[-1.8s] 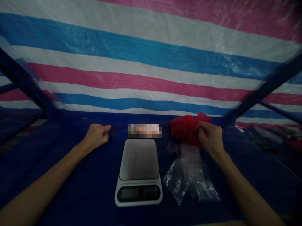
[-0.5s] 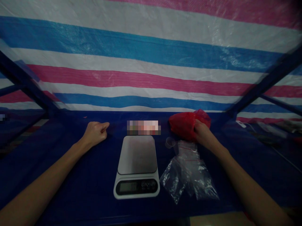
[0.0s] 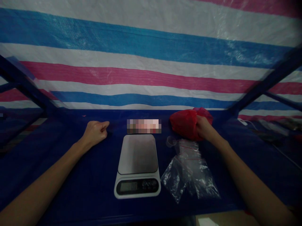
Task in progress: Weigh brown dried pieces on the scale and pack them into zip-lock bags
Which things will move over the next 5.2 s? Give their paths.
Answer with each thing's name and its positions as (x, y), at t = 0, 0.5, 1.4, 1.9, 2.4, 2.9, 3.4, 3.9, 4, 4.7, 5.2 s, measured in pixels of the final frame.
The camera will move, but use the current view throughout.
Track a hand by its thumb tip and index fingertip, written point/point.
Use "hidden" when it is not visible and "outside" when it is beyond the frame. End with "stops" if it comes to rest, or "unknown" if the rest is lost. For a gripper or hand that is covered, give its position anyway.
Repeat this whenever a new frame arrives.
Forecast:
right hand: (189, 123)/(183, 123) (184, 121)/(183, 123) (188, 111)/(193, 119) (204, 102)/(213, 110) (173, 115)/(179, 119) (170, 117)/(180, 124) (173, 115)/(179, 119) (173, 116)/(177, 118) (174, 114)/(179, 121) (175, 114)/(176, 127) (174, 116)/(175, 129)

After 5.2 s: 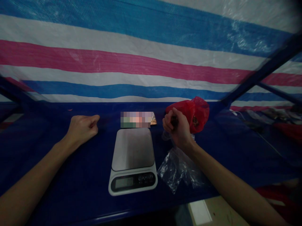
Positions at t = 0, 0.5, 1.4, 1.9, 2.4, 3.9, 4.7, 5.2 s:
handful of brown dried pieces: (174, 121) (174, 123) (173, 126) (173, 127) hidden (167, 135) stops
right hand: (171, 108)/(172, 122) (171, 110)/(171, 124) (171, 112)/(170, 122) (172, 110)/(171, 121) (174, 110)/(162, 115) (166, 150)/(159, 151) (171, 133)/(166, 129) (163, 163)/(158, 167)

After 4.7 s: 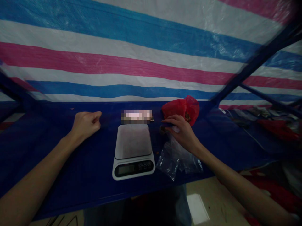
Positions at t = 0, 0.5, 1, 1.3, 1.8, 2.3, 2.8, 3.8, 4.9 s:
right hand: (167, 127)/(162, 124) (160, 153)/(156, 156) (181, 116)/(176, 116) (182, 108)/(177, 109) (180, 113)/(178, 115) (192, 98)/(187, 98) (165, 121)/(162, 123) (158, 116)/(154, 116) (179, 113)/(176, 113)

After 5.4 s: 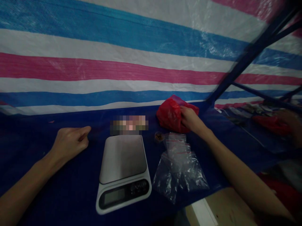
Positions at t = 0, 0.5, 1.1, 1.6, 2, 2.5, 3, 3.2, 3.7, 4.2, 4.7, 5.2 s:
left hand: (84, 137)/(80, 142) (82, 136)/(79, 141) (83, 137)/(79, 140) (82, 138)/(77, 141) (82, 138)/(78, 141) (82, 138)/(78, 141) (82, 138)/(78, 141) (82, 139)/(78, 141) (81, 138)/(77, 141) (77, 137)/(73, 140) (85, 141)/(80, 144) (85, 139)/(81, 142)
right hand: (179, 116)/(174, 118) (181, 109)/(177, 110) (165, 135)/(159, 138) (159, 137)/(155, 139) (155, 140)/(154, 138) (160, 138)/(158, 135) (164, 131)/(156, 135) (157, 151)/(150, 149) (160, 131)/(156, 132) (161, 130)/(154, 131) (165, 176)/(165, 189) (151, 203)/(158, 200)

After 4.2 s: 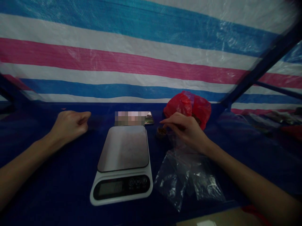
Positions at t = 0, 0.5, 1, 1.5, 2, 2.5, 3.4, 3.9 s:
small clear plastic cup: (161, 132) (161, 132) (161, 132) (161, 132) (162, 130) (133, 137) stops
small clear zip-lock bag: hidden hidden hidden hidden hidden hidden (183, 138) (138, 82)
left hand: (83, 123)/(78, 125) (89, 127)/(84, 129) (89, 125)/(85, 127) (89, 126)/(84, 127) (88, 126)/(83, 127) (88, 126)/(83, 127) (86, 122)/(79, 124) (140, 91)/(149, 81)
right hand: (169, 123)/(160, 123) (170, 171)/(169, 188) (150, 202)/(160, 202) (166, 128)/(160, 118) (160, 136)/(155, 119) (130, 146)/(120, 119) (185, 134)/(182, 137) (145, 80)/(143, 83)

